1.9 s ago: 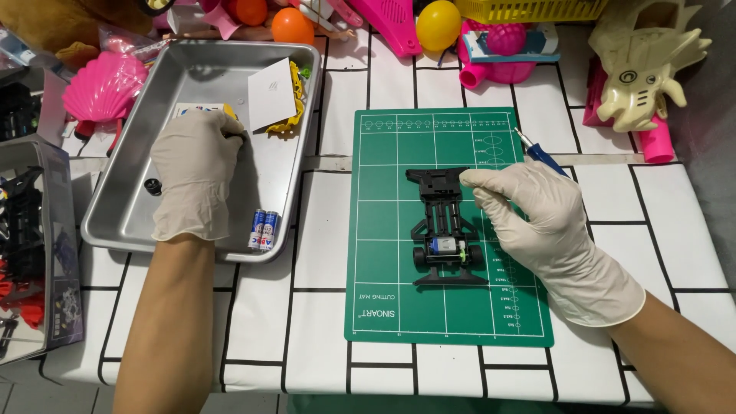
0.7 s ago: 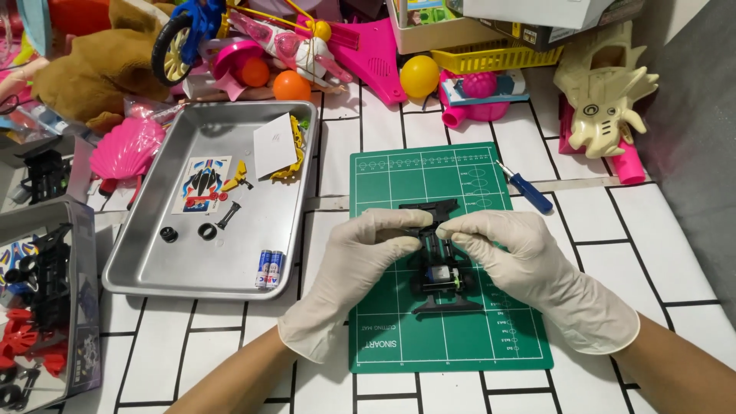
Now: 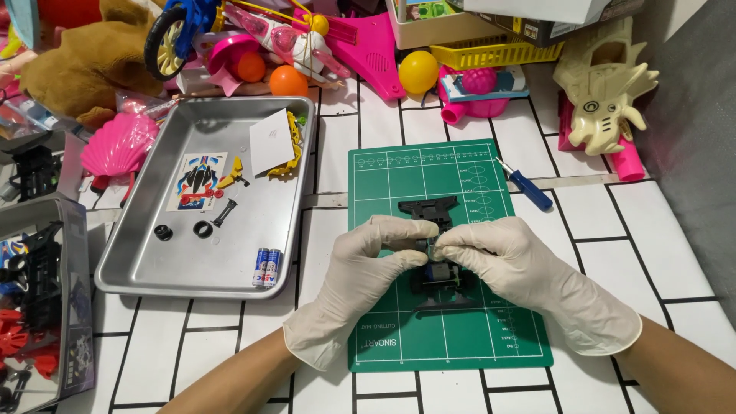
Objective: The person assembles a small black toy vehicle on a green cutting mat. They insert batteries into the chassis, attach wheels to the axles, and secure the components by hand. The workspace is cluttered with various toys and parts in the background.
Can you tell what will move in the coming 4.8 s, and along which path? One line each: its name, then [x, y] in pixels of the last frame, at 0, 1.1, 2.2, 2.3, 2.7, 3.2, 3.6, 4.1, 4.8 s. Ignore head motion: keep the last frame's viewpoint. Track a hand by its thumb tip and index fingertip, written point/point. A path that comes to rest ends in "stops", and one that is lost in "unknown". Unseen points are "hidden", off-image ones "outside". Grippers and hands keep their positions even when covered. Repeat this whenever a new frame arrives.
small black wheel hub: [421, 245] [423, 259] [422, 253] [422, 253] [420, 255] [422, 256] [422, 262] stops
thin metal axle: [431, 244] [436, 257] hidden hidden hidden hidden [433, 261] hidden hidden
left hand: [434, 257]/[428, 222] [434, 260]/[442, 237] [437, 261]/[430, 233] [436, 261]/[431, 233] [439, 262]/[434, 240] [438, 270]/[428, 235] [433, 274]/[434, 237] [426, 252]/[439, 265] [432, 280]/[427, 250]
right hand: [443, 246]/[432, 249] [443, 259]/[433, 275] [456, 250]/[428, 240] [455, 251]/[435, 243] [454, 258]/[440, 249] [448, 254]/[428, 250] [440, 261]/[428, 263] [438, 258]/[427, 269] [447, 261]/[434, 254]

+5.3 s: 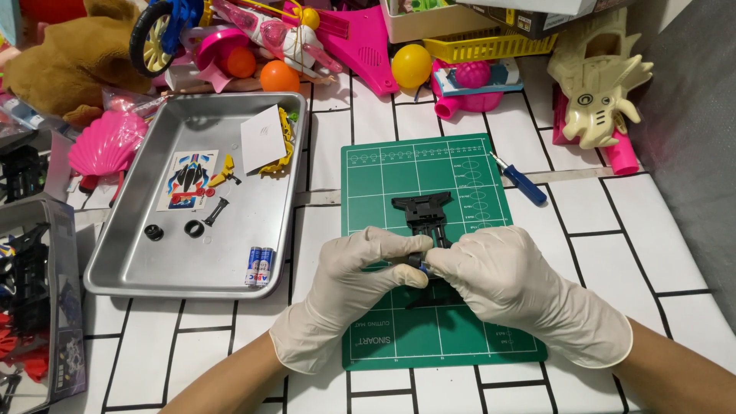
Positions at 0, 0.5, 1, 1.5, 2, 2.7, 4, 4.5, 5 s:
left hand: [428, 274]/[425, 236] [432, 260]/[437, 267] [427, 283]/[424, 247] [418, 277]/[422, 263] [432, 279]/[431, 242] [424, 274]/[437, 275] [431, 265]/[426, 239] [428, 265]/[426, 252] [420, 269]/[421, 247]
right hand: [442, 255]/[418, 252] [433, 265]/[419, 273] [433, 261]/[416, 258] [437, 273]/[429, 265] [432, 261]/[419, 269] [427, 280]/[413, 289] [442, 248]/[426, 250] [434, 260]/[426, 273] [432, 254]/[418, 248]

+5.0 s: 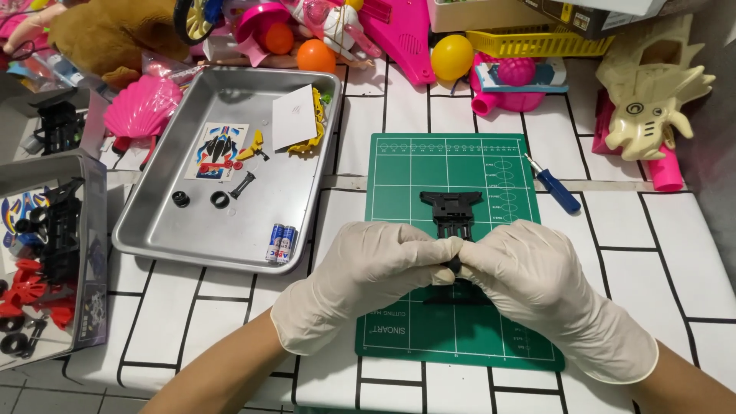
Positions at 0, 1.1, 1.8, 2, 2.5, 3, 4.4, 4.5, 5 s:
small black wheel hub: [453, 265] [476, 222] [477, 218] [479, 217] [466, 228] [458, 242] [458, 246] [457, 248] hidden
black rubber tire: [220, 199] hidden [336, 158] [427, 215] [437, 221] [447, 239] [450, 246] stops
left hand: [448, 264]/[453, 242] [225, 212]/[234, 197] [337, 164]/[348, 141] [429, 232]/[436, 201] [450, 231]/[449, 199] [457, 251]/[458, 216] [458, 255]/[459, 219] [462, 254]/[465, 218] [456, 267]/[457, 225]
right hand: [463, 250]/[449, 243] [488, 222]/[485, 217] [484, 225]/[484, 208] [487, 218]/[486, 207] [476, 223]/[465, 217] [471, 236]/[454, 233] [462, 245]/[456, 250] [462, 247]/[455, 249] [459, 245]/[450, 246]

